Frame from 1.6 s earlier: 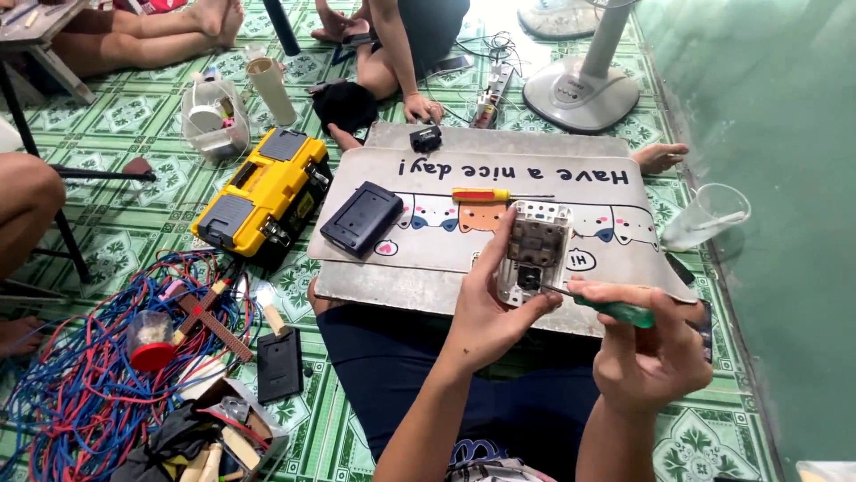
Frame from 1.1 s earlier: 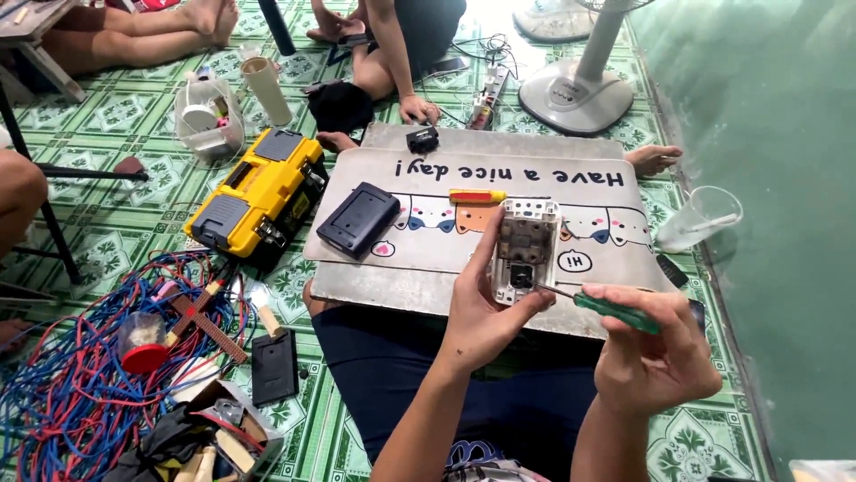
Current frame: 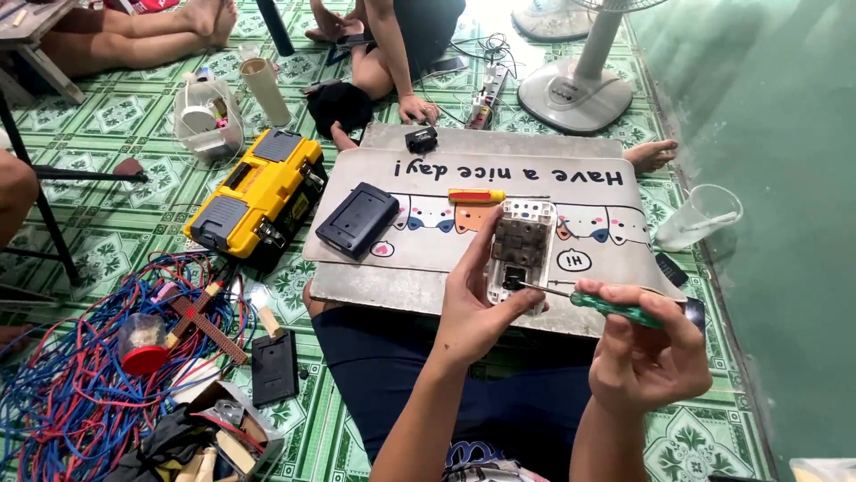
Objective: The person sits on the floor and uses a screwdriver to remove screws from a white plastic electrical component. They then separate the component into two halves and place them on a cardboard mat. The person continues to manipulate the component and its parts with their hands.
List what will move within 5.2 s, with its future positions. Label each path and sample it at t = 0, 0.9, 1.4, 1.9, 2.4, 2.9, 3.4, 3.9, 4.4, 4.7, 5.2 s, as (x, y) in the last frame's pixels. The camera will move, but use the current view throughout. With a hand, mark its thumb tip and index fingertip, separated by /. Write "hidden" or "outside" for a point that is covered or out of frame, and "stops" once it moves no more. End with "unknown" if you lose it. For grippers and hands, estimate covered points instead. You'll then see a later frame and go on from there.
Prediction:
white plastic electrical socket: (520, 252) (511, 244) (508, 243) (512, 246) (519, 246) (510, 241) (502, 238) (515, 243) (523, 249) stops
green-handled screwdriver: (599, 304) (582, 291) (577, 280) (578, 288) (589, 292) (572, 277) (604, 287) hidden hidden hidden hidden
left hand: (540, 289)/(500, 209) (533, 281)/(487, 199) (536, 284)/(483, 201) (544, 287)/(490, 207) (550, 291)/(499, 206) (533, 276)/(487, 201) (526, 269)/(480, 198) (517, 281)/(490, 196) (527, 291)/(508, 204) stops
right hand: (616, 314)/(642, 298) (604, 288)/(623, 274) (588, 286)/(618, 253) (576, 289)/(601, 257) (604, 303)/(632, 275) (587, 276)/(600, 257) (620, 287)/(609, 289) (527, 266)/(522, 265) (531, 275)/(529, 275) stops

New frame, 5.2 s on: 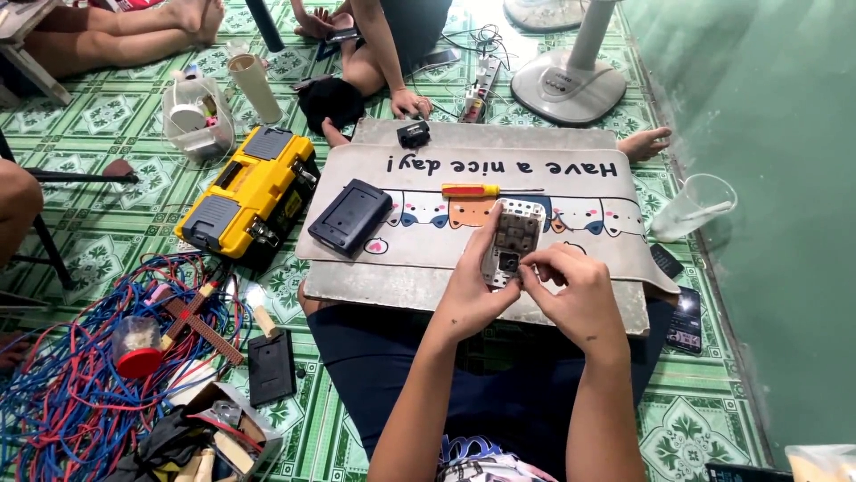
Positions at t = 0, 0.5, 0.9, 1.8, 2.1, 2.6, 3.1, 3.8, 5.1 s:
white plastic electrical socket: (515, 244) (514, 245) (513, 244) (517, 240) (514, 237) (501, 236) (490, 230) (473, 229) (485, 235)
green-handled screwdriver: hidden hidden hidden (624, 252) (619, 271) (582, 272) (550, 268) (507, 293) (511, 297)
left hand: (516, 282)/(498, 199) (520, 282)/(500, 204) (519, 280)/(501, 203) (511, 261)/(500, 198) (518, 260)/(490, 214) (513, 263)/(476, 206) (504, 249)/(466, 197) (486, 227)/(487, 237) (501, 257)/(487, 235)
right hand: (524, 267)/(520, 269) (523, 269)/(521, 268) (522, 265)/(519, 263) (622, 258)/(602, 244) (619, 269)/(628, 271) (589, 271)/(594, 282) (542, 274)/(546, 269) (491, 285)/(490, 278) (504, 291)/(502, 286)

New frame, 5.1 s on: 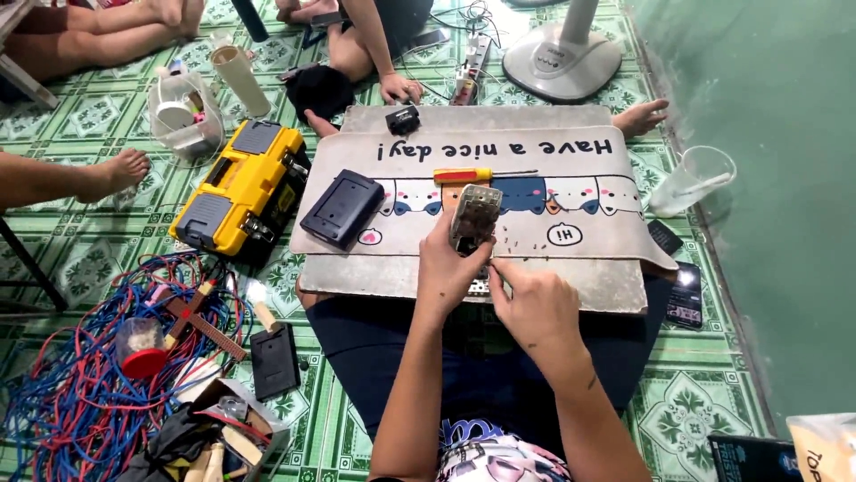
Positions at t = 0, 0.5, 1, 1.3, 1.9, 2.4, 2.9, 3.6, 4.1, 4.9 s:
white plastic electrical socket: (473, 220) (460, 226) (470, 220) (464, 223) (466, 237) (476, 235) (454, 225) (450, 211) stops
green-handled screwdriver: (503, 281) (516, 282) (528, 284) (529, 296) (515, 306) (499, 301) (494, 299) (474, 264) stops
left hand: (490, 241)/(476, 219) (431, 226)/(463, 207) (457, 246)/(457, 183) (437, 225)/(456, 187) (443, 245)/(462, 194) (452, 260)/(487, 202) (430, 243)/(461, 187) (427, 208)/(467, 198) (425, 201)/(457, 191) (424, 203)/(442, 191)
right hand: (495, 275)/(494, 271) (495, 272)/(486, 272) (512, 278)/(508, 274) (514, 289)/(507, 287) (505, 307)/(501, 290) (492, 306)/(486, 295) (485, 298)/(481, 284) (474, 266)/(468, 263) stops

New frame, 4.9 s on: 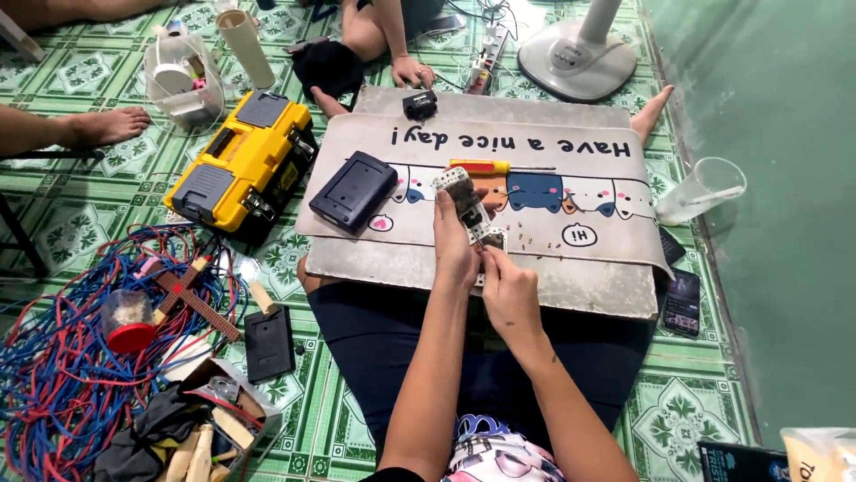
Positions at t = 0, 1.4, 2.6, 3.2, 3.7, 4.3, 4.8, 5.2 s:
white plastic electrical socket: (463, 204) (484, 204) (471, 205) (464, 204) (460, 209) (518, 225) (528, 248) (521, 243)
green-handled screwdriver: (486, 253) (496, 258) (493, 254) (489, 254) (515, 264) (580, 278) (574, 297) (570, 286)
left hand: (441, 192)/(459, 181) (469, 199)/(490, 179) (444, 197)/(473, 185) (435, 200)/(471, 185) (428, 200)/(462, 182) (499, 237)/(539, 192) (483, 266)/(541, 202) (469, 246)/(543, 205)
right hand: (489, 256)/(482, 251) (501, 260)/(492, 260) (492, 258)/(486, 258) (490, 253)/(484, 259) (506, 258)/(501, 268) (528, 258)/(571, 250) (543, 281)/(563, 299) (530, 278)/(566, 284)

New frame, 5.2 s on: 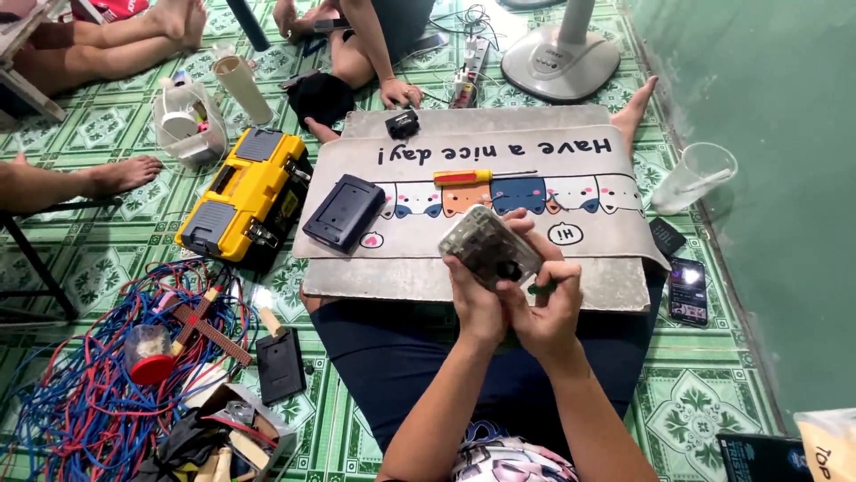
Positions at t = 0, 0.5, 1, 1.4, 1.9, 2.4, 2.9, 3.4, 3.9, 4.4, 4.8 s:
white plastic electrical socket: (491, 250) (491, 256) (483, 268) (482, 261) (485, 260) (504, 272) (529, 277) (509, 282) (497, 282) (494, 281) (417, 229)
green-handled screwdriver: (542, 288) (562, 274) (552, 289) (608, 281) (614, 276) (565, 316) (592, 322) (569, 316) (560, 320) (559, 307) (568, 244)
left hand: (440, 257)/(511, 211) (465, 292)/(483, 212) (454, 278)/(458, 234) (435, 230)/(452, 206) (464, 248)/(460, 216) (513, 289)/(482, 266) (536, 293)/(519, 237) (534, 295)/(522, 252) (528, 296)/(515, 252) (527, 285)/(524, 248) (441, 248)/(420, 207)
right hand: (501, 283)/(539, 286) (511, 278)/(549, 280) (512, 294)/(548, 303) (580, 288)/(593, 286) (591, 291)/(616, 273) (553, 319)/(546, 293) (569, 329)/(560, 297) (555, 326)/(550, 299) (544, 327)/(536, 292) (543, 315)/(536, 282) (563, 256)/(553, 230)

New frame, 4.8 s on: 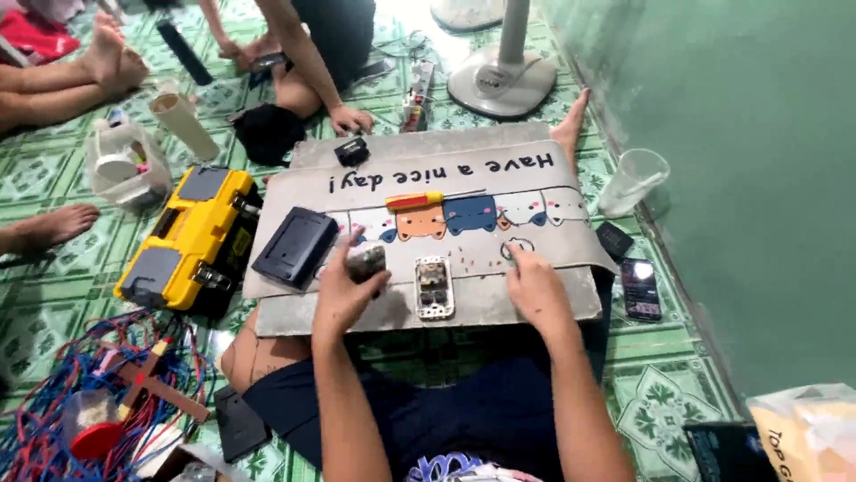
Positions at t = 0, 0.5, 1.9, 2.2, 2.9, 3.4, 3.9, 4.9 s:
white plastic electrical socket: (365, 260) (382, 243) (385, 261) stops
green-handled screwdriver: (515, 260) (492, 244) (499, 247) stops
left hand: (392, 275)/(369, 236) (401, 243)/(379, 226) unknown
right hand: (514, 270)/(503, 245) (498, 251)/(498, 235) unknown

